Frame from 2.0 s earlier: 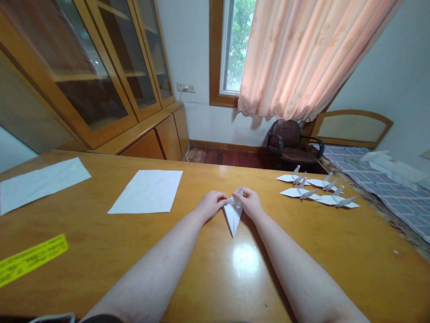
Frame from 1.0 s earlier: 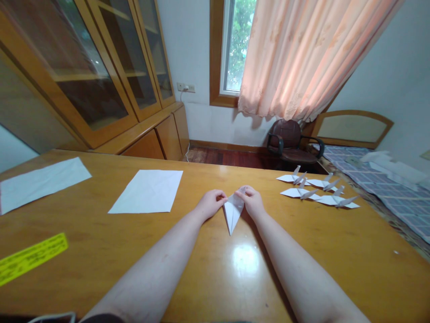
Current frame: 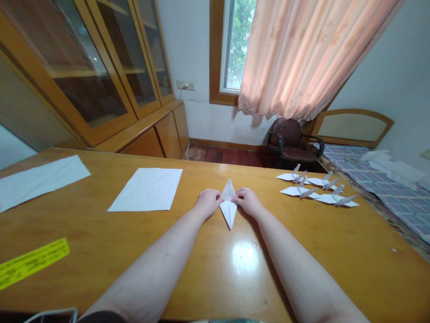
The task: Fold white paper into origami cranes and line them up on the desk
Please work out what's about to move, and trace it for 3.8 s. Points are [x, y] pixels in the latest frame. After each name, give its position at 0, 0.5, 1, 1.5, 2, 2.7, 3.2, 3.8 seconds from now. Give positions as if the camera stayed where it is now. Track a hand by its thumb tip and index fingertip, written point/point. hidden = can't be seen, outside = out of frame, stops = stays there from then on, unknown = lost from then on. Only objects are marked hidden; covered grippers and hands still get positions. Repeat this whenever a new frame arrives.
partly folded white origami paper: [229, 205] [228, 205] [229, 207] [229, 206] [229, 213] stops
left hand: [224, 199]/[220, 202] [223, 200]/[220, 193] [224, 202]/[226, 198] [225, 203]/[230, 198] [230, 210]/[231, 204] stops
right hand: [232, 199]/[235, 201] [231, 200]/[235, 201] [232, 200]/[230, 192] [231, 199]/[230, 189] [234, 197]/[231, 194] [233, 197]/[230, 189] [233, 195]/[230, 188] [231, 195]/[227, 187]

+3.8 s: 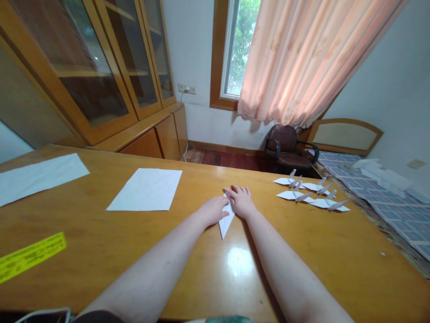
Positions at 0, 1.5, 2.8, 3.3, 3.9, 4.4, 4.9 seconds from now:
partly folded white origami paper: [227, 216] [228, 213] [224, 207] [223, 208] [222, 205] [221, 203] [223, 201]
left hand: [229, 214]/[230, 207] [228, 212]/[227, 202] [218, 203]/[224, 197] [218, 203]/[223, 197] [219, 201]/[221, 193] [219, 199]/[215, 190] [218, 194]/[217, 195]
right hand: [229, 197]/[225, 189] [232, 194]/[231, 188] [222, 209]/[230, 190] [220, 224]/[227, 192] [217, 219]/[226, 192] [221, 211]/[225, 191] [227, 201]/[227, 196]

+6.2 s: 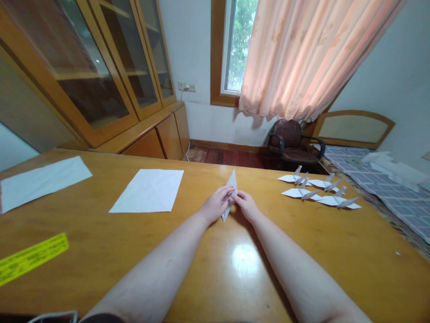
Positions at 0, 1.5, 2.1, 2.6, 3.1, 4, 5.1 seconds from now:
left hand: [230, 199]/[236, 190] [222, 199]/[223, 189] [227, 197]/[226, 192] [225, 197]/[224, 191] [226, 204]/[231, 201] [230, 212]/[233, 216] [230, 208]/[228, 208]

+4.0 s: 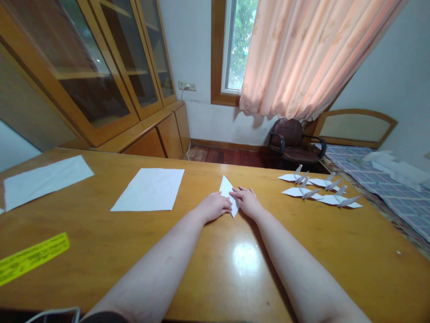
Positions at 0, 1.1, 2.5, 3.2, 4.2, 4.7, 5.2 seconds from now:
left hand: [230, 211]/[233, 215] [230, 207]/[229, 207] [219, 197]/[223, 190] [220, 192]/[220, 191] [218, 191]/[223, 185] [214, 190]/[219, 184] [222, 196]/[223, 184]
right hand: [234, 197]/[228, 194] [235, 191]/[230, 193] [236, 196]/[232, 193] [238, 192]/[234, 192] [234, 196]/[236, 198] stops

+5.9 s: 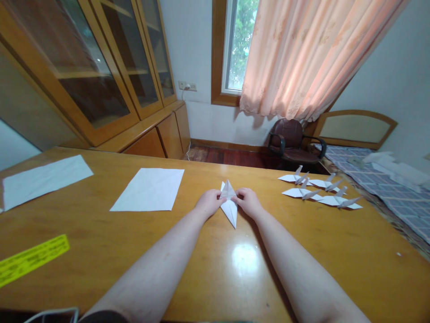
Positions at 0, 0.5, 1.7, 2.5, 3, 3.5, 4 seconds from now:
left hand: [226, 199]/[225, 200] [223, 200]/[221, 200] [222, 198]/[228, 192] [224, 198]/[219, 187] [220, 196]/[217, 185] [224, 199]/[218, 185] [217, 191]/[215, 179]
right hand: [232, 198]/[235, 198] [227, 205]/[231, 203] [227, 213]/[223, 194] [226, 218]/[221, 201] [227, 221]/[224, 195] [232, 229]/[227, 192] [228, 211]/[228, 188]

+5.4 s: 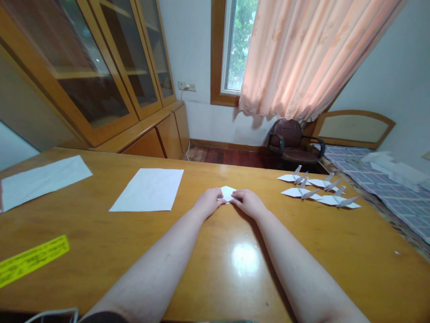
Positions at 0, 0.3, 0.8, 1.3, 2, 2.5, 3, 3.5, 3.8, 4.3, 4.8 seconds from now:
left hand: [226, 201]/[225, 199] [224, 197]/[223, 200] [221, 197]/[222, 197] [222, 200]/[226, 198] [229, 209]/[212, 192] [219, 196]/[211, 185] [224, 201]/[222, 198] [224, 201]/[225, 197] [227, 205]/[229, 194] [224, 198]/[227, 196] [223, 199]/[228, 197]
right hand: [231, 201]/[230, 198] [233, 198]/[232, 200] [232, 197]/[233, 198] [235, 197]/[239, 195] [232, 198]/[228, 191] [230, 202]/[230, 201] [228, 203]/[226, 199] [228, 207]/[228, 203] [229, 205]/[229, 199] [231, 199]/[229, 200] [231, 199]/[225, 195]

